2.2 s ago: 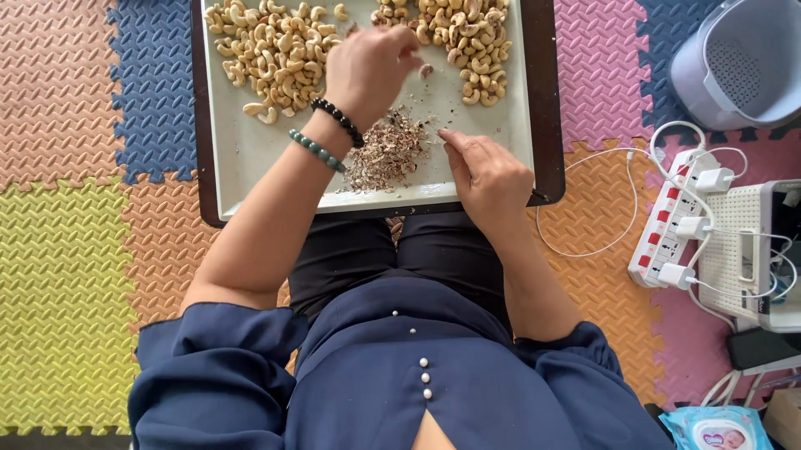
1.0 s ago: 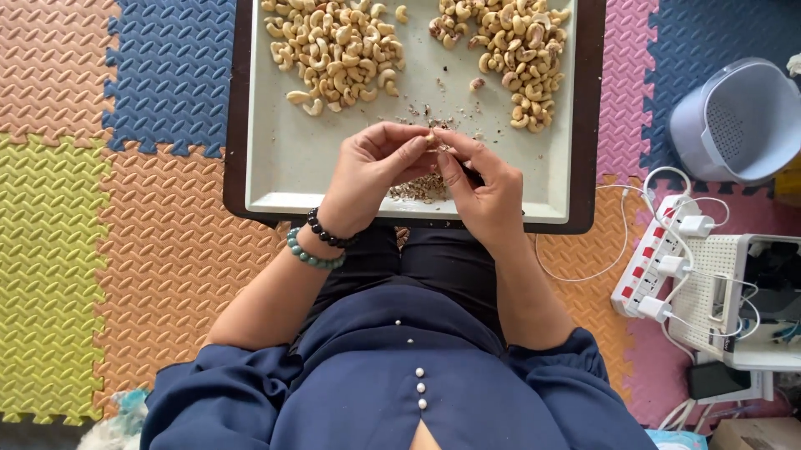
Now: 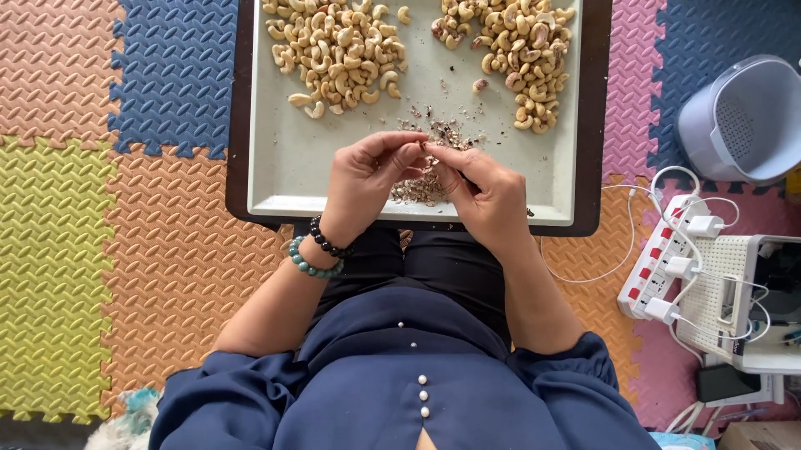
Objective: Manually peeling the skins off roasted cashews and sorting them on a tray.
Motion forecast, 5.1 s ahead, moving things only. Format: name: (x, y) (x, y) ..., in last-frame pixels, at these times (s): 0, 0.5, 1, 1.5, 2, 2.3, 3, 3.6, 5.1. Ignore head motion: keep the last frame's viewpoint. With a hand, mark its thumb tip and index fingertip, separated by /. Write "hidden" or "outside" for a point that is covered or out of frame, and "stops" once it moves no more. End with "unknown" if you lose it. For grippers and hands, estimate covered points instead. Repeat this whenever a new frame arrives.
small black-handled peeling knife: (471, 181) (470, 186) (472, 172) (485, 176) (506, 170) (508, 164) (477, 174) (470, 175) (469, 170)
cashew nut: (423, 148) (423, 152) (421, 141) (408, 136) hidden hidden hidden hidden hidden
left hand: (412, 145)/(420, 135) (409, 149)/(416, 141) (409, 140)/(419, 128) (399, 131)/(410, 120) (373, 54)/(377, 42) (437, 27)/(441, 29) (423, 145)/(434, 127) (424, 156)/(428, 133) (427, 155)/(423, 134)
right hand: (435, 162)/(427, 147) (431, 166)/(424, 155) (448, 151)/(436, 130) (454, 154)/(441, 136) (486, 156)/(482, 132) (482, 149)/(480, 124) (449, 162)/(446, 138) (439, 163)/(439, 140) (437, 155)/(429, 138)

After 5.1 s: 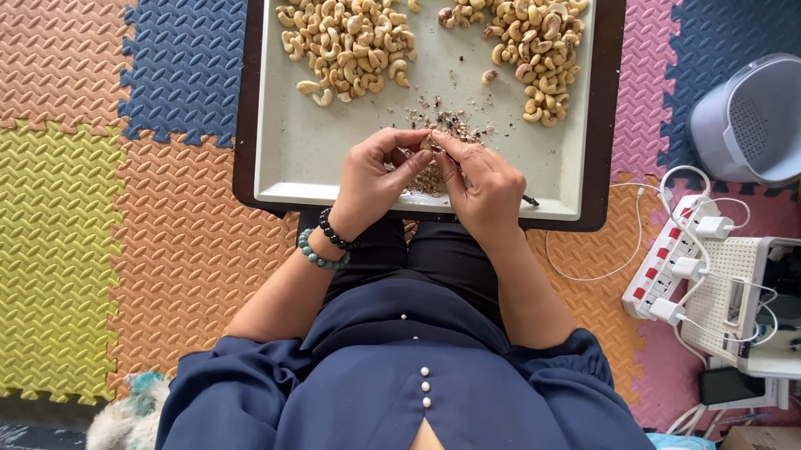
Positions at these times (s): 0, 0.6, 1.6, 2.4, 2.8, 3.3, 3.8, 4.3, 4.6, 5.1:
left hand: (429, 153)/(425, 132) (434, 156)/(430, 136) (427, 150)/(424, 128) (428, 158)/(428, 136) (414, 147)/(419, 127) (422, 151)/(422, 137) (424, 155)/(422, 130) (418, 151)/(415, 121) (413, 145)/(414, 130) (425, 161)/(421, 131)

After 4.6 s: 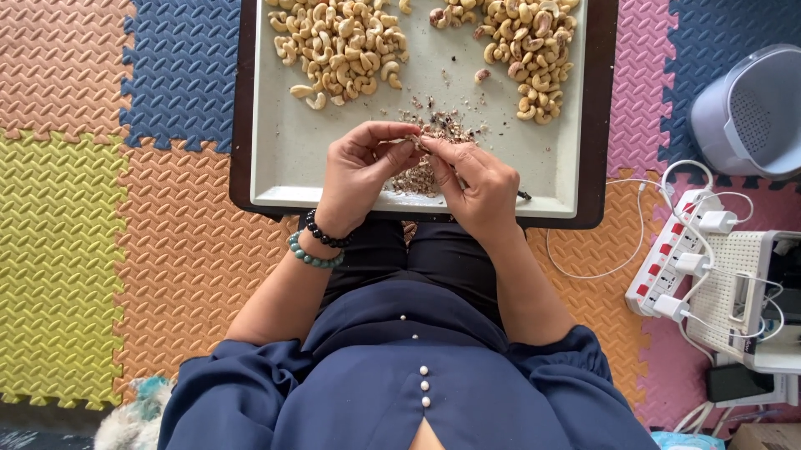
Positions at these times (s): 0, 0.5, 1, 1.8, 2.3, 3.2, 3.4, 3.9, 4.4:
left hand: (408, 145)/(409, 130) (421, 160)/(416, 131) (419, 157)/(418, 128) (419, 148)/(418, 123) (422, 154)/(419, 128) (418, 158)/(419, 138) (420, 158)/(421, 138) (416, 154)/(419, 138) (412, 152)/(419, 139)

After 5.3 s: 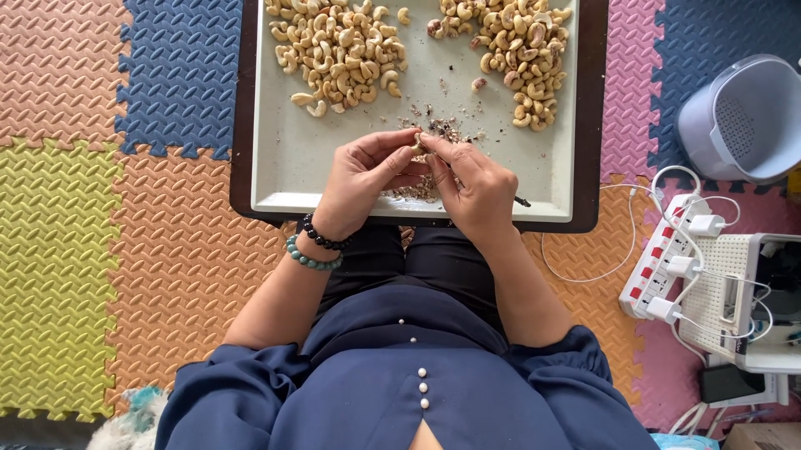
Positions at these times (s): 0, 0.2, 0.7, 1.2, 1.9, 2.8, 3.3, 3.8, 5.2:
cashew nut: (418, 145) (420, 148) (421, 148) (421, 147) (420, 151) (419, 145) (405, 129) (416, 140) (422, 146)
left hand: (411, 150)/(416, 131) (413, 152)/(419, 134) (409, 150)/(418, 135) (407, 149)/(418, 133) (408, 152)/(419, 137) (410, 150)/(417, 124) (395, 131)/(405, 116) (405, 137)/(414, 132) (421, 156)/(420, 138)

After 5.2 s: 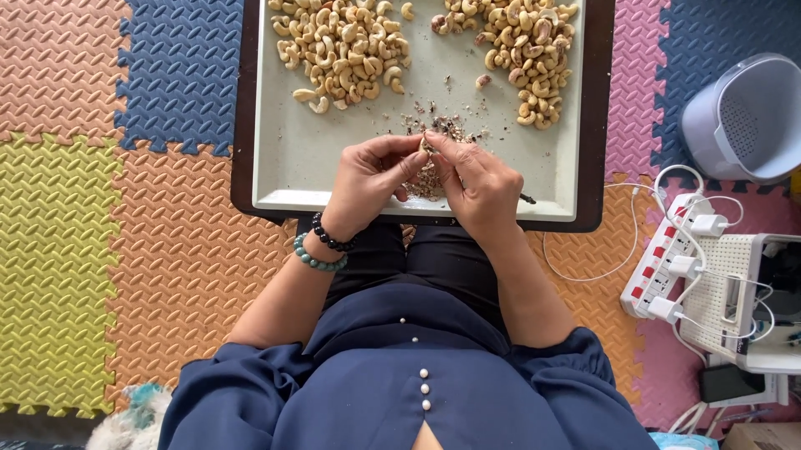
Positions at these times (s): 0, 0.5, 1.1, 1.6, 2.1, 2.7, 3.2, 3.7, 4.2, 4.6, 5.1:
left hand: (424, 156)/(422, 138) (424, 161)/(420, 148) (421, 151)/(421, 132) (414, 145)/(418, 127) (416, 145)/(420, 126) (417, 150)/(421, 134) (408, 113)/(412, 116) (428, 138)/(428, 127) (427, 151)/(426, 139) stops
right hand: (438, 155)/(427, 136) (434, 155)/(425, 139) (451, 145)/(441, 129) (437, 153)/(431, 132) (437, 152)/(433, 138) (433, 152)/(423, 144) (456, 141)/(454, 120) (453, 145)/(445, 132) (436, 153)/(432, 139) stops

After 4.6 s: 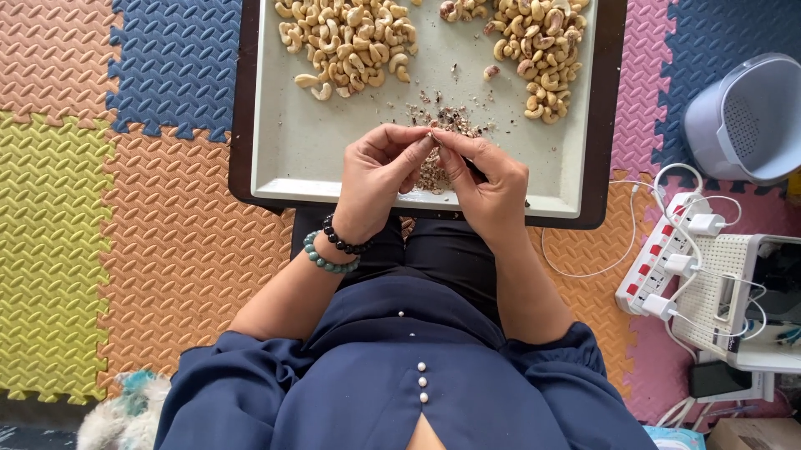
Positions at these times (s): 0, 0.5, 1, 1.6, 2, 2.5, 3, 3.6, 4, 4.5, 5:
small black-handled peeling knife: (476, 169) (478, 167) (485, 172) (477, 170) (515, 157) (490, 179) (473, 179) (471, 180) (469, 181) (483, 176) (474, 181)
cashew nut: (432, 135) (435, 140) (438, 154) (432, 135) (430, 143) (427, 152) (431, 150) (428, 147) (427, 146) (439, 147) (433, 145)
left hand: (426, 144)/(426, 137) (429, 146)/(429, 138) (434, 153)/(428, 144) (422, 146)/(426, 131) (403, 145)/(407, 140) (420, 150)/(425, 144) (428, 156)/(429, 140) (425, 156)/(425, 143) (427, 155)/(425, 142) stops
right hand: (443, 148)/(437, 133) (441, 146)/(439, 137) (444, 155)/(441, 146) (442, 139)/(434, 129) (488, 128)/(487, 110) (454, 158)/(452, 136) (439, 161)/(436, 144) (439, 158)/(431, 144) (436, 153)/(430, 144) (447, 151)/(442, 139) (445, 158)/(437, 144)

